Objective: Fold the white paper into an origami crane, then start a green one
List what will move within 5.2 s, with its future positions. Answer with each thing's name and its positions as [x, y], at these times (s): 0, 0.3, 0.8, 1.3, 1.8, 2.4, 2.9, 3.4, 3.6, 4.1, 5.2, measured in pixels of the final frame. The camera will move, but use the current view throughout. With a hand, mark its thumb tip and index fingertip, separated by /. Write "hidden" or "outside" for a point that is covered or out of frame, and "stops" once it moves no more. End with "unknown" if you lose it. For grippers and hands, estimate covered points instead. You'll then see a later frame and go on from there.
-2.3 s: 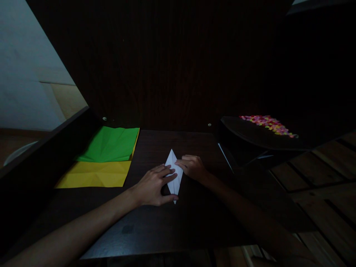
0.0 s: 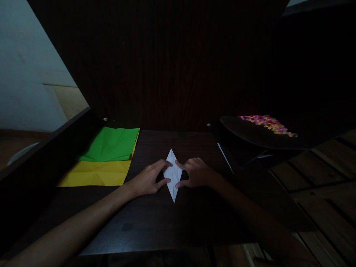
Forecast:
white folded origami paper: [173, 174] [173, 175] [171, 170] [167, 172] [172, 173] [169, 165] [169, 165] [174, 160] [175, 158] [169, 152] [166, 180]
left hand: [170, 181]/[174, 168] [170, 184]/[173, 166] [169, 173]/[168, 159] [167, 169]/[166, 159] [172, 171]/[171, 165] [169, 165]/[167, 161] [168, 164]/[163, 153] [168, 164]/[169, 161] [170, 167]/[174, 161] [170, 165]/[171, 160] [168, 167]/[164, 180]
right hand: [176, 188]/[176, 162] [176, 183]/[175, 161] [172, 167]/[173, 157] [172, 165]/[172, 157] [173, 162]/[177, 151] [172, 165]/[172, 167] [172, 164]/[171, 167] [174, 163]/[177, 160] [173, 165]/[176, 161] [174, 169]/[167, 156] [171, 170]/[170, 171]

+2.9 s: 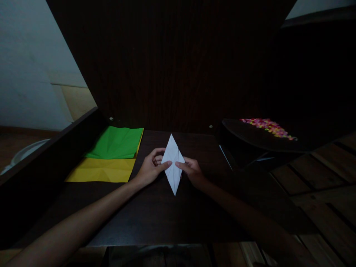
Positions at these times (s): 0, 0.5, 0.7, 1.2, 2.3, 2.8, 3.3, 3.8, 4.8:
white folded origami paper: [173, 164] [177, 159] [179, 157] [173, 151] [170, 178] [171, 182] [172, 168] [177, 172] [177, 175]
left hand: [172, 163]/[167, 152] [172, 162]/[173, 160] [174, 165]/[178, 160] [174, 163]/[175, 159] [172, 166]/[168, 178] [176, 175]/[176, 181] [174, 165]/[175, 168] [179, 171]/[181, 171] [176, 170]/[176, 179]
right hand: [175, 163]/[174, 166] [178, 162]/[181, 159] [176, 164]/[179, 161] [178, 168]/[172, 155] [175, 169]/[173, 170] [176, 169]/[175, 171] [183, 158]/[191, 143] [177, 163]/[179, 164] [177, 164]/[178, 165]

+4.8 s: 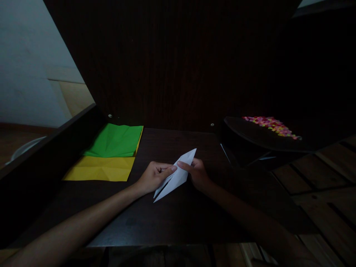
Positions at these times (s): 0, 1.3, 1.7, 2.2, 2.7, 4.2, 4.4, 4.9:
white folded origami paper: [177, 174] [177, 177] [177, 178] [178, 177] [177, 180] [180, 167] [182, 164] [182, 164]
left hand: [177, 169]/[176, 179] [178, 171]/[178, 179] [179, 173]/[179, 182] [178, 172]/[179, 179] [178, 171]/[178, 175] [179, 172]/[181, 171] stops

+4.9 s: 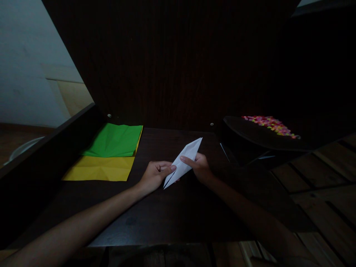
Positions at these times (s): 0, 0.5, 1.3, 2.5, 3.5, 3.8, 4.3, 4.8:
white folded origami paper: [182, 163] [181, 164] [179, 171] [183, 167] [184, 172] [181, 178] [175, 168] [174, 170]
left hand: [179, 167]/[180, 169] [177, 169]/[179, 168] [177, 170]/[177, 173] [178, 173]/[178, 174] [179, 185]/[181, 180] [181, 177]/[179, 180] [175, 165]/[174, 168] [177, 168]/[176, 171]
right hand: [180, 157]/[181, 158] [180, 159]/[180, 159] [176, 165]/[178, 166] [179, 161]/[181, 162] [180, 158]/[181, 161] [175, 163]/[178, 167] [175, 163]/[175, 162] [175, 164]/[174, 167]

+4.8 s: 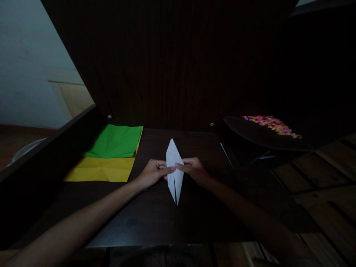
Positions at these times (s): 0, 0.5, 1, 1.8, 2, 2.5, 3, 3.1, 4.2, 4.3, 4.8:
white folded origami paper: [175, 171] [172, 167] [172, 170] [171, 165] [169, 164] [171, 169] [173, 173] [173, 173] [173, 172] [173, 173] [173, 178]
left hand: [177, 169]/[176, 172] [174, 166]/[176, 167] [175, 167]/[175, 169] [175, 165]/[174, 167] [175, 165]/[173, 165] [177, 170]/[177, 169] [179, 179]/[179, 175] [179, 179]/[179, 175] [178, 172]/[178, 176] [178, 172]/[179, 176] [180, 178]/[181, 179]
right hand: [175, 165]/[174, 168] [181, 162]/[176, 164] [179, 161]/[178, 168] [174, 164]/[181, 165] [177, 163]/[179, 165] [175, 169]/[180, 166] [173, 173]/[180, 168] [173, 173]/[180, 168] [175, 167]/[180, 168] [175, 166]/[180, 168] [176, 165]/[181, 171]

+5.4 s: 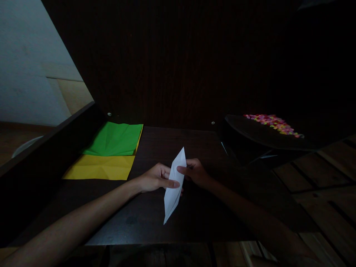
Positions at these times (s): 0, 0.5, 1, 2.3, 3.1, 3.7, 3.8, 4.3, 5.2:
white folded origami paper: [175, 185] [174, 182] [174, 182] [175, 180] [177, 166] [177, 160] [178, 158] [178, 155] [176, 167]
left hand: [181, 188]/[182, 189] [178, 184]/[180, 182] [180, 185]/[181, 183] [181, 191]/[182, 182] [183, 180]/[181, 170] [182, 177]/[179, 169] [182, 176]/[178, 170] [180, 172]/[178, 171] [176, 165]/[173, 173]
right hand: [176, 168]/[180, 175] [179, 168]/[182, 171] [178, 167]/[184, 173] [181, 162]/[184, 173] [185, 154]/[188, 166] [187, 151]/[188, 163] [188, 150]/[188, 161] [183, 154]/[184, 165] [178, 162]/[182, 168]

